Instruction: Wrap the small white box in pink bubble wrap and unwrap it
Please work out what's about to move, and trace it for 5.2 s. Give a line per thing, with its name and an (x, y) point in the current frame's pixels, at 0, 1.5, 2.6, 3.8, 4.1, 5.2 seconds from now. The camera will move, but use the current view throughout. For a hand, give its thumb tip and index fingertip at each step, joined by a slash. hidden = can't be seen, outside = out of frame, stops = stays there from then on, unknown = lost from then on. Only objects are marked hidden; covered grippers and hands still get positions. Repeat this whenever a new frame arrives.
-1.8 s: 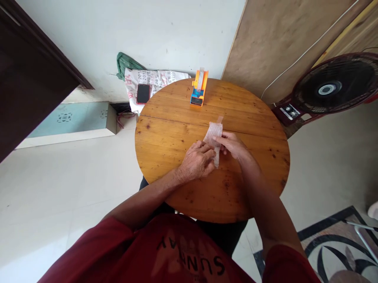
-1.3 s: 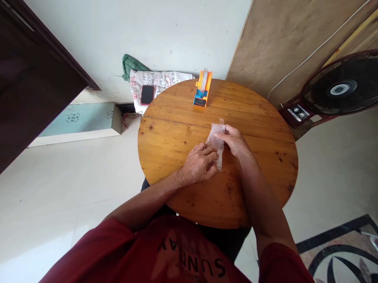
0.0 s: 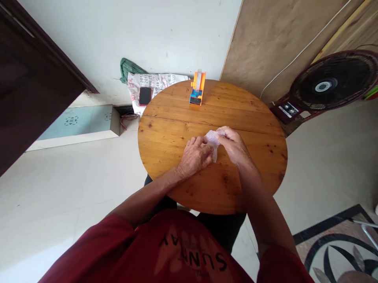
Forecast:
pink bubble wrap: (213, 141) (208, 153) (213, 150) (211, 148) stops
left hand: (210, 154)/(211, 151) (204, 157)/(209, 147) (215, 151)/(215, 148) (214, 156)/(220, 145) stops
right hand: (214, 134)/(215, 135) (211, 160)/(205, 155) (211, 160)/(212, 143) (211, 152)/(216, 131) (217, 147)/(220, 131) (211, 151)/(208, 142)

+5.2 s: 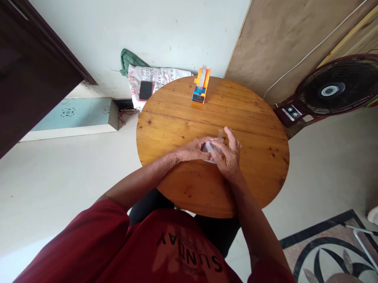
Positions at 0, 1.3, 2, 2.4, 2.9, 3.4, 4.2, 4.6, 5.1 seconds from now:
left hand: (219, 159)/(222, 147) (216, 162)/(220, 151) (216, 167)/(222, 153) (218, 163)/(221, 149) (218, 157)/(218, 145) (217, 157)/(217, 145) (212, 153)/(216, 145) (213, 151)/(215, 143) (213, 148)/(214, 142)
right hand: (212, 152)/(210, 143) (224, 146)/(223, 141) (228, 146)/(227, 147) (226, 148)/(223, 149) (220, 150)/(216, 150) (219, 150)/(214, 151) (220, 150)/(214, 149) (221, 149)/(215, 148) (220, 150)/(214, 146)

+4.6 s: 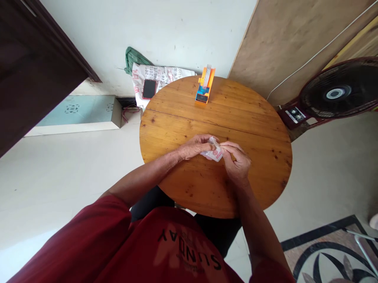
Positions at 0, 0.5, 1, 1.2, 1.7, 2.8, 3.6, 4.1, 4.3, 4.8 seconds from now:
left hand: (216, 151)/(218, 144) (216, 148)/(217, 142) (215, 145)/(215, 141) (215, 145)/(215, 141) (214, 145)/(215, 141) (212, 144)/(216, 139) (212, 150)/(219, 142) (213, 151)/(221, 140) (216, 149)/(221, 141) (217, 149)/(220, 141)
right hand: (224, 149)/(218, 148) (223, 150)/(217, 146) (221, 149)/(215, 145) (221, 150)/(215, 145) (220, 152)/(213, 146) (223, 153)/(221, 146) (215, 155)/(222, 137) (213, 154)/(220, 137) stops

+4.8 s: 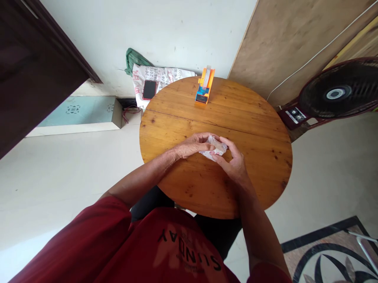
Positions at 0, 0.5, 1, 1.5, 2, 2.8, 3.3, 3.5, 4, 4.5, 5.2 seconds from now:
pink bubble wrap: (216, 147) (216, 147) (215, 149) (216, 151) (214, 151) (211, 153) stops
right hand: (213, 154)/(218, 138) (214, 154)/(218, 138) (223, 150)/(222, 143) (227, 149)/(222, 147) (223, 149)/(219, 149) (220, 150)/(215, 150) stops

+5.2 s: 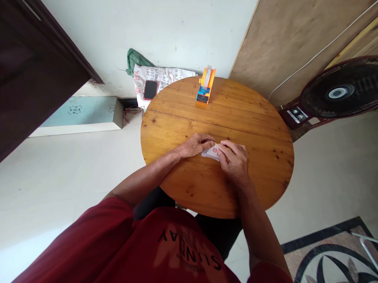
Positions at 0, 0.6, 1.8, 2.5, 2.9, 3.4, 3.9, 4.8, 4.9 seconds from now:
right hand: (220, 151)/(216, 147) (221, 150)/(217, 146) (224, 150)/(222, 145) (215, 155)/(219, 141) (214, 155)/(217, 140) (213, 156)/(218, 138) (214, 155)/(219, 138) (212, 158)/(215, 140) (212, 157)/(215, 139)

